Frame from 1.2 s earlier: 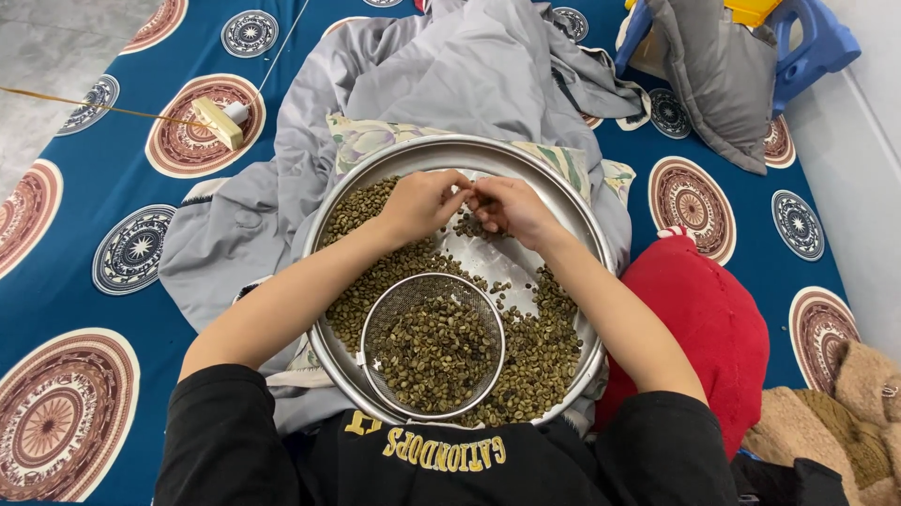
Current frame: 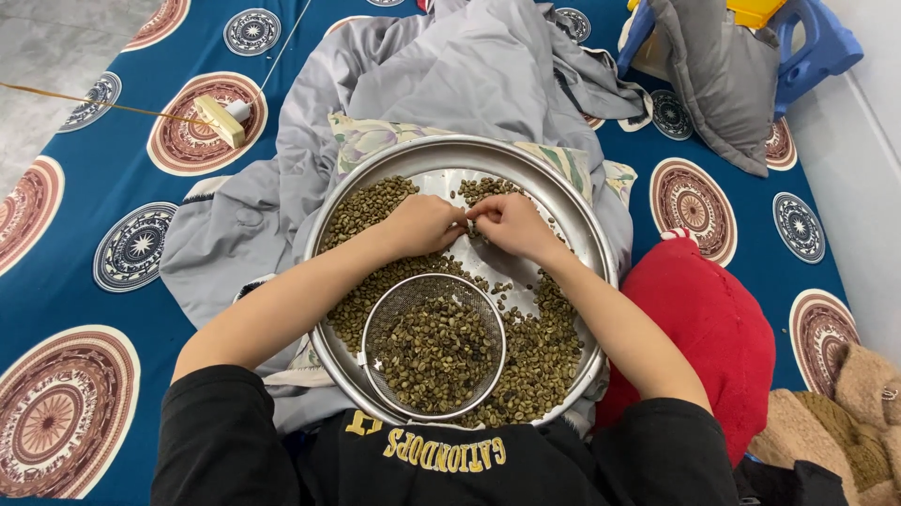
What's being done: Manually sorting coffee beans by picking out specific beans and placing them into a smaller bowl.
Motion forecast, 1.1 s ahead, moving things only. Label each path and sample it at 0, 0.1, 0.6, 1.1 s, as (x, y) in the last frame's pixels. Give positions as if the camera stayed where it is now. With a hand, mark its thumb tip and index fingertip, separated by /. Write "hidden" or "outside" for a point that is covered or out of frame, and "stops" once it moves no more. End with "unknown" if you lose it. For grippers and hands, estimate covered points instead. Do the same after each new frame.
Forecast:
left hand: (456, 229)/(456, 228) (456, 230)/(456, 227) (453, 222)/(451, 216) (438, 182)/(441, 186)
right hand: (484, 226)/(471, 221) (479, 231)/(467, 223) (469, 225)/(470, 221) (505, 194)/(493, 195)

